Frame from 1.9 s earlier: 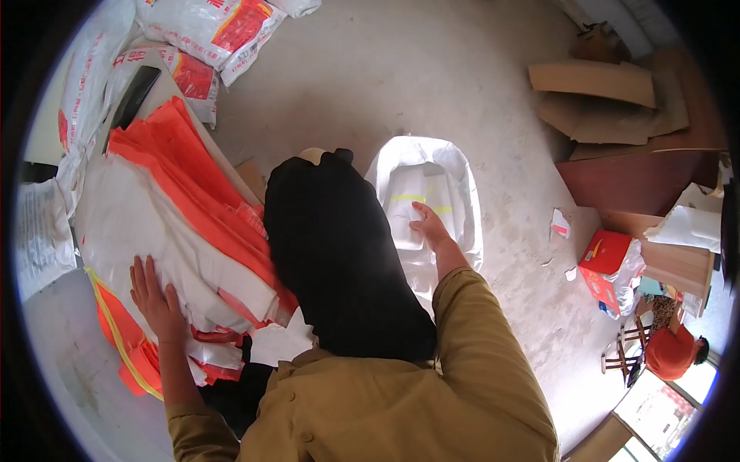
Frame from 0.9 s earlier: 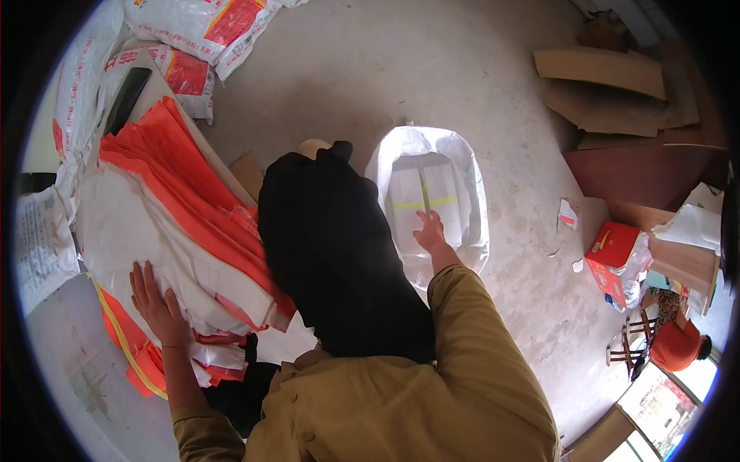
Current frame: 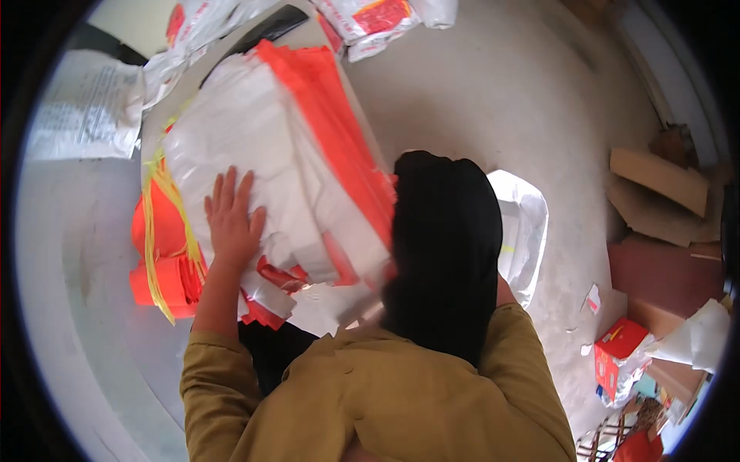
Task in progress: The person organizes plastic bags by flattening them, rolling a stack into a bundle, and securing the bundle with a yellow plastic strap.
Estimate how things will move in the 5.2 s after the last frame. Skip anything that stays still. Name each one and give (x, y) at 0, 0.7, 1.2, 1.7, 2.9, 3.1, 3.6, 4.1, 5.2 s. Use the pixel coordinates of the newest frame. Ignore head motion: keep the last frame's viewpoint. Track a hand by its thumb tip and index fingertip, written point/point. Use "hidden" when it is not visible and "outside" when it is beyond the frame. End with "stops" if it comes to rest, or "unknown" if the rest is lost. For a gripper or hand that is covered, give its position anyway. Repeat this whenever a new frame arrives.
stack of white plastic bags: (260, 162) (260, 162) (260, 162) (255, 185) (292, 220) (294, 237) (374, 247) (275, 200) (288, 198)
left hand: (259, 209)/(249, 175) (240, 251)/(222, 221) (282, 253)/(271, 216) (291, 246)/(278, 207) (276, 305)/(261, 281) (273, 332)/(265, 316) (311, 337)/(335, 342) (272, 275)/(279, 270) (281, 277)/(288, 277)
right hand: (467, 251)/(461, 251) (417, 185)/(408, 170) (337, 217)/(333, 191) (324, 247)/(314, 216) (331, 218)/(335, 158) (364, 211)/(353, 180) (517, 177)/(511, 151) (235, 139)/(210, 118) (266, 131)/(272, 100)

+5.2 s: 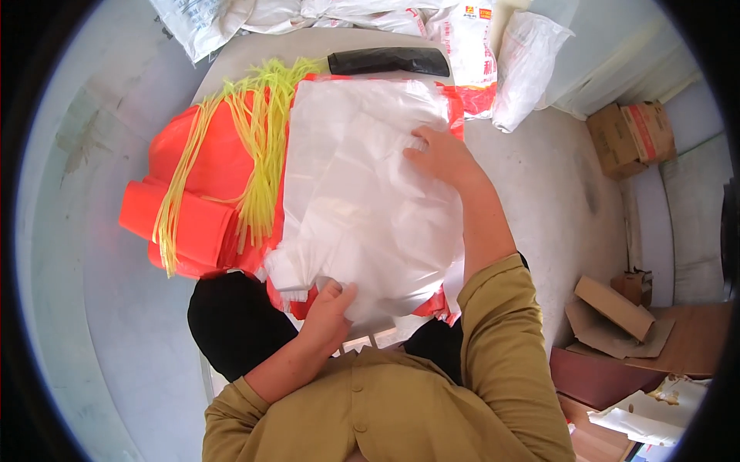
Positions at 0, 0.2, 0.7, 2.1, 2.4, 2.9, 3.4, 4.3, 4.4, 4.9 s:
stack of white plastic bags: (376, 214) (373, 217) (374, 193) (375, 198) (371, 196) (371, 195) (374, 193) (372, 212) (370, 212) (368, 194)
left hand: (351, 282)/(355, 285) (349, 287)/(357, 283) (376, 279)/(385, 283) (309, 258)/(311, 236) (322, 258)/(328, 242) (288, 250)/(292, 228) (301, 230)/(295, 212) (310, 284)/(300, 249) (307, 282)/(298, 248) (319, 256)/(325, 234)
right hand: (407, 152)/(418, 129) (409, 157)/(421, 138) (390, 118)/(391, 103) (386, 269)/(373, 259) (385, 267)/(371, 255) (387, 262)/(373, 249) (386, 256)/(377, 244) (325, 326)/(315, 316) (324, 324)/(314, 315) (383, 254)/(383, 229)

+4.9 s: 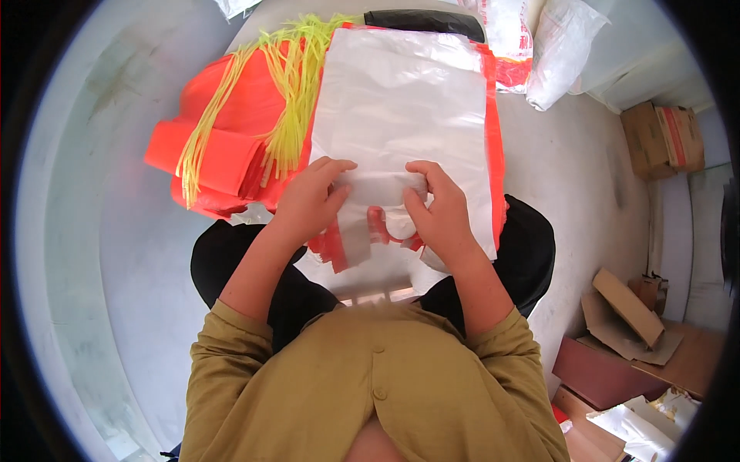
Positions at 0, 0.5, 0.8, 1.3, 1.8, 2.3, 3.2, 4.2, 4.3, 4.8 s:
left hand: (344, 191)/(352, 170) (376, 198)/(395, 180) (378, 206)/(401, 187) (388, 209)/(402, 191) (385, 187)/(394, 180) (383, 197)/(398, 187) (383, 225)/(399, 208) (390, 212)/(403, 201) (393, 206)/(399, 197) (388, 202)/(399, 185)
right hand: (409, 191)/(411, 166) (421, 191)/(418, 178) (416, 227)/(411, 213) (439, 202)/(443, 182) (481, 183)/(486, 161) (457, 225)/(474, 193) (431, 184)/(419, 165) (425, 186)/(412, 166) (429, 196)/(420, 180) (420, 216)/(413, 202)

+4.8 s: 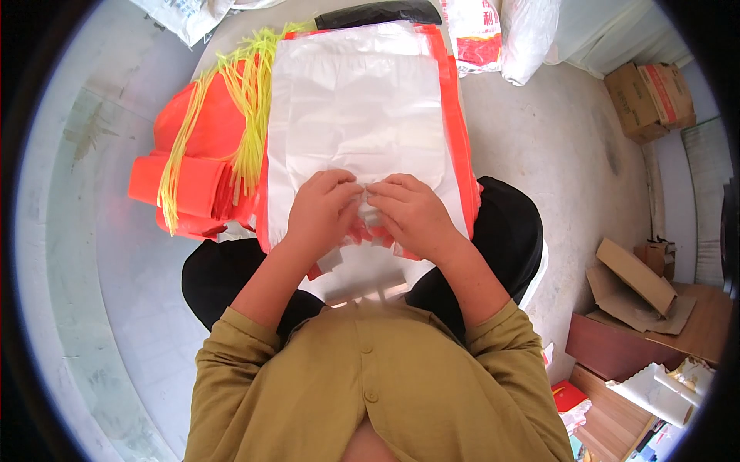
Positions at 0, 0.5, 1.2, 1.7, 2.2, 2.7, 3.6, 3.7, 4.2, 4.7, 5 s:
stack of white plastic bags: (362, 127) (362, 126) (357, 132) (358, 141) (361, 141) (361, 139) (365, 141) (365, 141) (374, 172) (373, 168) (373, 164)
left hand: (352, 203)/(359, 184) (340, 206)/(351, 183) (321, 199)/(335, 178) (311, 180)/(308, 166) (310, 165)/(302, 158) (306, 172)/(295, 168) (293, 194)/(305, 160) (291, 194)/(304, 161) (295, 184)/(295, 186) (299, 153)/(297, 154) (306, 168)/(295, 140)
right hand: (385, 212)/(374, 200) (388, 210)/(371, 191) (391, 193)/(376, 179) (391, 149)/(392, 145) (424, 154)/(424, 130) (433, 164)/(429, 154) (439, 182)/(420, 155) (440, 180)/(422, 156) (451, 162)/(446, 161) (443, 166)/(441, 144) (442, 160)/(442, 144)

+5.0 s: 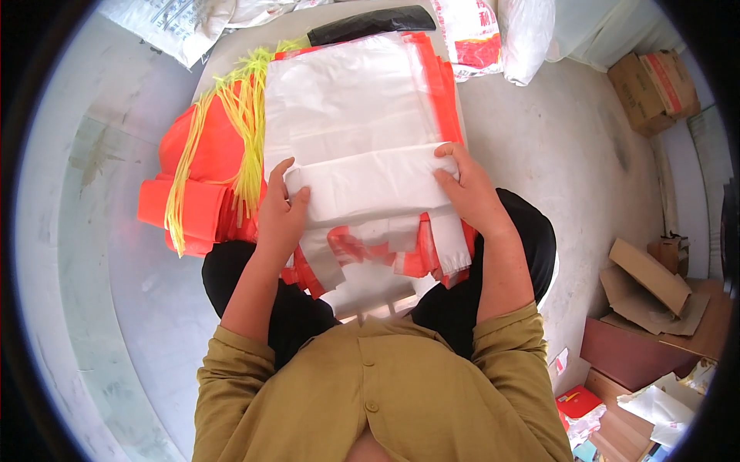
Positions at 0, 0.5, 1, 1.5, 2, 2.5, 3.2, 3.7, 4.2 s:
stack of white plastic bags: (370, 182) (368, 183) (376, 181) (383, 177) (404, 172) (396, 190) stops
left hand: (304, 189)/(292, 162) (312, 194)/(304, 167) (350, 219)/(362, 176) (333, 210)/(349, 176) (357, 200)/(362, 182) (383, 225)/(386, 203) (379, 214)/(387, 204) (392, 227)/(385, 206) unknown
right hand: (440, 173)/(439, 157) (438, 166)/(435, 154) (437, 208)/(421, 176) (440, 184)/(425, 166) (509, 124)/(489, 108) (426, 163)/(432, 134) (411, 179)/(413, 140) (396, 190)/(379, 158) (400, 180)/(418, 129)

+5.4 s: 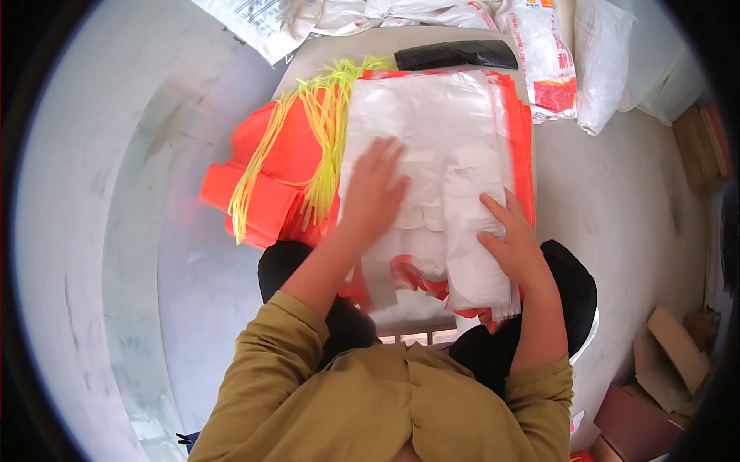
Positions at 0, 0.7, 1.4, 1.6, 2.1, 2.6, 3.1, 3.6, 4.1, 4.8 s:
yellow plastic strap: hidden (319, 148) (429, 191) (434, 193) (430, 195) (509, 225) (486, 213) (458, 205) (441, 198) (451, 207)
left hand: (402, 181)/(401, 148) (316, 149)/(320, 148) (457, 230)/(469, 238) (451, 231)/(455, 231) (461, 221)/(450, 201) (459, 220)/(451, 200) (456, 219)/(450, 205) (442, 222)/(444, 206) (415, 216)/(419, 210) (438, 219)/(439, 208)
right hand: (484, 236)/(482, 197) (490, 246)/(491, 206) (493, 220)/(489, 189) (495, 217)/(490, 187) (483, 229)/(486, 192) (524, 237)/(525, 221) (490, 220)/(486, 216) (471, 216)/(461, 204) (450, 228)/(445, 212) (453, 216)/(452, 215)

